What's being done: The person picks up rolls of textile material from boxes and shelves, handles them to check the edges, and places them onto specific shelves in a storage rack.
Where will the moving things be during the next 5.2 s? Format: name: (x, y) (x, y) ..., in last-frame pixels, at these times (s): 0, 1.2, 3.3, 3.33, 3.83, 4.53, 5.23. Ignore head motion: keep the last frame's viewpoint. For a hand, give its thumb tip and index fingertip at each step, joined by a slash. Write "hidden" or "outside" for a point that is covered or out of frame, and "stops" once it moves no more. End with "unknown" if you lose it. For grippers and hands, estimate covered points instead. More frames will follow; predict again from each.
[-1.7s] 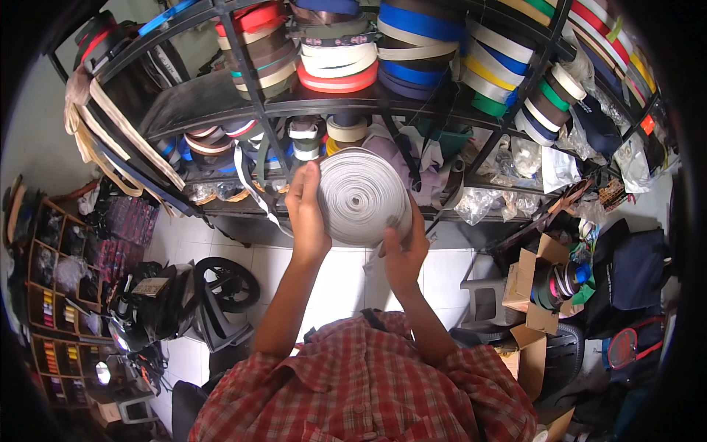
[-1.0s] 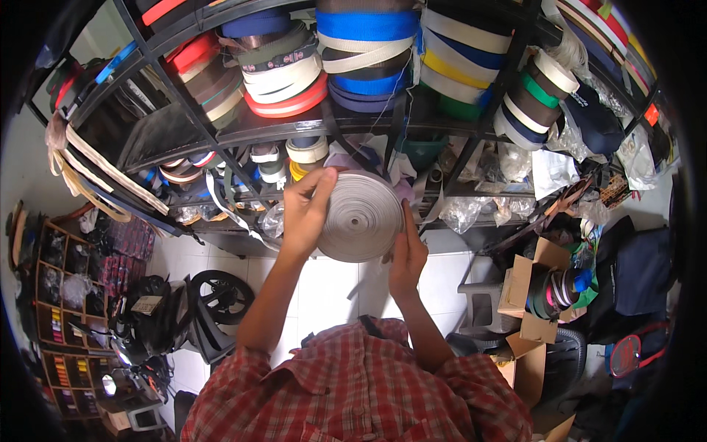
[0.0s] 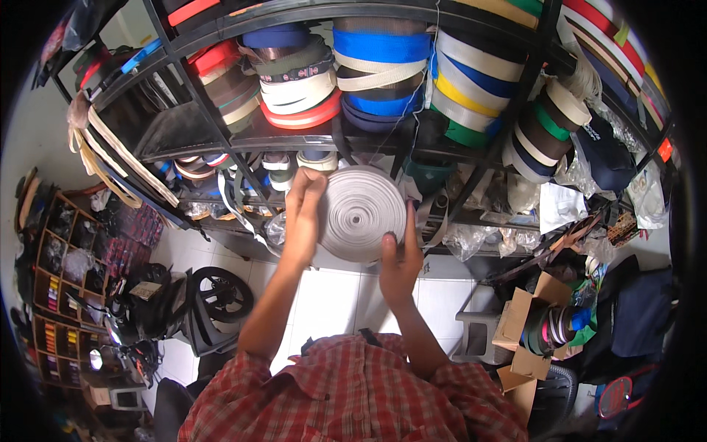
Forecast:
large grey webbing roll: (359, 214) (233, 192) (186, 171) (189, 171) (189, 189) (195, 195) (151, 99)
left hand: (322, 175)/(329, 175) (205, 169)/(217, 159) (160, 172)/(177, 165) (161, 176)/(178, 169) (168, 167)/(179, 155) (206, 238)/(169, 180) (160, 106)/(149, 98)
right hand: (387, 236)/(411, 202) (272, 204)/(278, 189) (203, 189)/(219, 162) (202, 190)/(220, 164) (206, 188)/(215, 161) (210, 171)/(217, 159) (146, 122)/(157, 95)

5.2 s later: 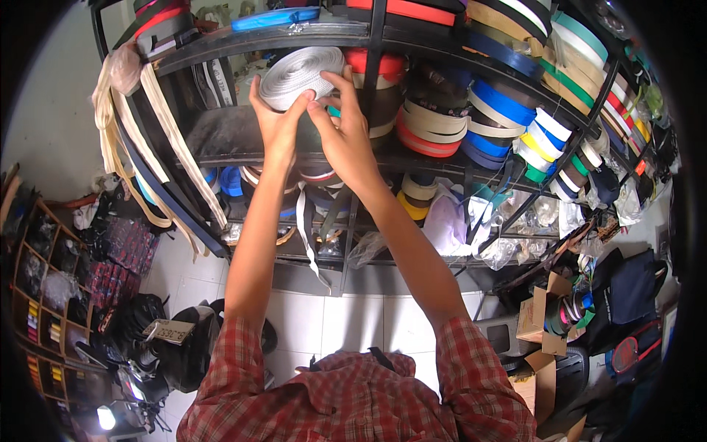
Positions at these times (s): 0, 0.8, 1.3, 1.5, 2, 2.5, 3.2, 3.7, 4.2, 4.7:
large grey webbing roll: (300, 77) (333, 56) (334, 58) (336, 58) (346, 58) (355, 58) (355, 57) (361, 58) (359, 55) (326, 49)
left hand: (310, 92)/(260, 78) (331, 55)/(319, 42) (336, 53)/(320, 41) (338, 54)/(320, 39) (362, 54)/(324, 40) (336, 52)/(322, 42) (341, 56)/(317, 50) (355, 55)/(335, 49) (348, 59)/(324, 45) (395, 268)/(396, 275)
right hand: (314, 103)/(330, 76) (310, 95)/(309, 80) (394, 66)/(409, 57) (388, 66)/(398, 64) (381, 74)/(400, 62) (385, 80)/(402, 62) (387, 82)/(405, 66) (382, 81)/(401, 64) (376, 85)/(396, 60) (448, 286)/(445, 285)

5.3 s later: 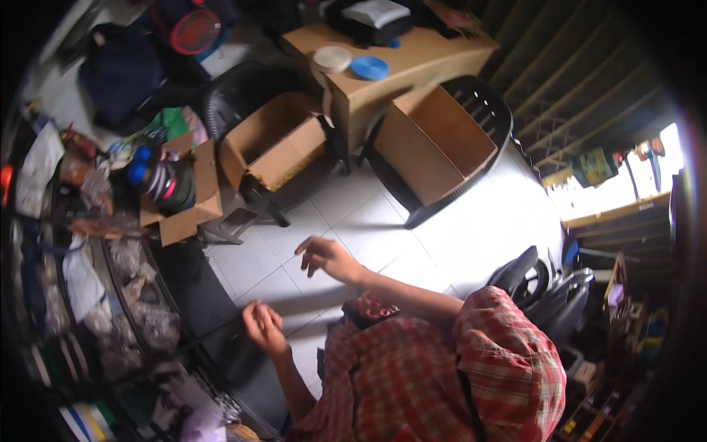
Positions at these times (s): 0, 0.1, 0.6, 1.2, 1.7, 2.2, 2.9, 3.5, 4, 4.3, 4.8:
left hand: (257, 306)/(261, 302) (269, 262)/(277, 264) (319, 165)/(322, 171) (335, 136)/(331, 132) (362, 128)/(359, 125) (428, 137)/(429, 135) (457, 125)/(441, 138) (461, 194)/(444, 192) (370, 345)/(359, 328) (323, 360)/(319, 354) (321, 392)/(314, 379)
right hand: (308, 258)/(299, 254) (326, 226)/(320, 222) (385, 184)/(385, 176) (382, 171)/(383, 171) (421, 144)/(414, 147) (476, 173)/(470, 173) (484, 175)/(476, 175) (430, 265)/(413, 252) (303, 355)/(303, 344) (259, 367)/(265, 361) (242, 391)/(261, 383)

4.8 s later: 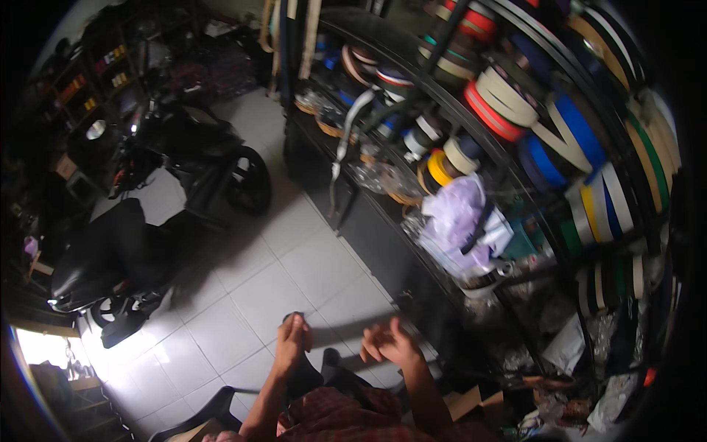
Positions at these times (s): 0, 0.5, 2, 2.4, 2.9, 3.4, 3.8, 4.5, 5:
left hand: (297, 315)/(306, 330) (325, 255)/(315, 281) outside outside outside/(512, 440) outside outside outside outside
right hand: (391, 320)/(368, 339) (395, 320)/(376, 318) outside outside outside outside outside outside outside

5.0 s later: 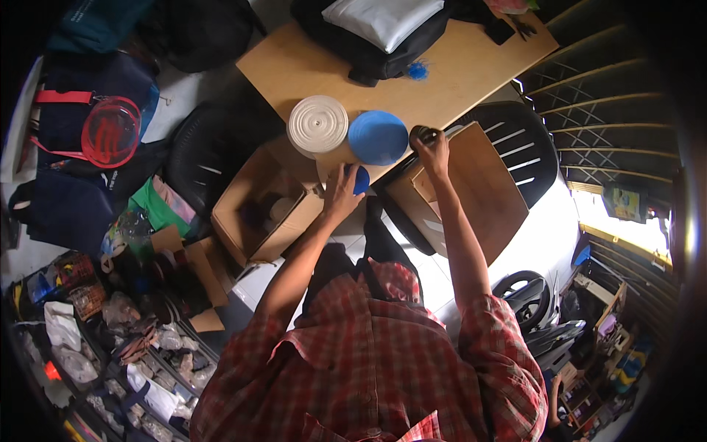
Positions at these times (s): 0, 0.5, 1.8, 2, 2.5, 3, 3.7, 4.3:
large cream webbing roll: (318, 124) (315, 127) (280, 126) (286, 105) (357, 100) (305, 151) (297, 329) (295, 383)
small dark olive webbing roll: (424, 138) (416, 115) (421, 119) stops
left hand: (364, 194)/(360, 162) (305, 125)/(275, 121) (250, 156)/(242, 138) (213, 149)/(203, 136) (231, 162)/(232, 151) (277, 147)/(242, 114) (247, 336)/(239, 313) (263, 397)/(252, 378)
right hand: (412, 138)/(430, 130) (407, 126)/(424, 102) (296, 129)/(286, 88) (301, 111)/(288, 61) (357, 108)/(357, 50) (294, 169)/(275, 90) (307, 335)/(288, 285) (304, 389)/(288, 352)

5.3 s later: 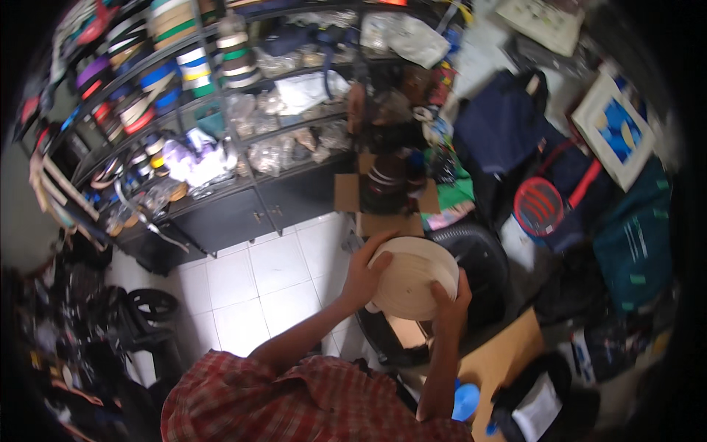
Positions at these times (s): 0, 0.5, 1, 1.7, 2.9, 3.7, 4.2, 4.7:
large cream webbing roll: (412, 278) (260, 237) (172, 229) (136, 171) (68, 131) (72, 106) (79, 103) (83, 99)
left hand: (390, 254)/(394, 236) (220, 227)/(226, 207) (140, 232)/(147, 221) (117, 188)/(114, 188) (70, 143)/(55, 144) (66, 106)/(70, 108) (72, 105)/(76, 110) (75, 104)/(71, 107)
right hand: (432, 284)/(443, 267) (282, 232)/(295, 209) (192, 223)/(195, 206) (157, 165)/(155, 165) (77, 125)/(79, 123) (70, 99)/(83, 103) (81, 99)/(92, 90) (76, 119)/(80, 113)

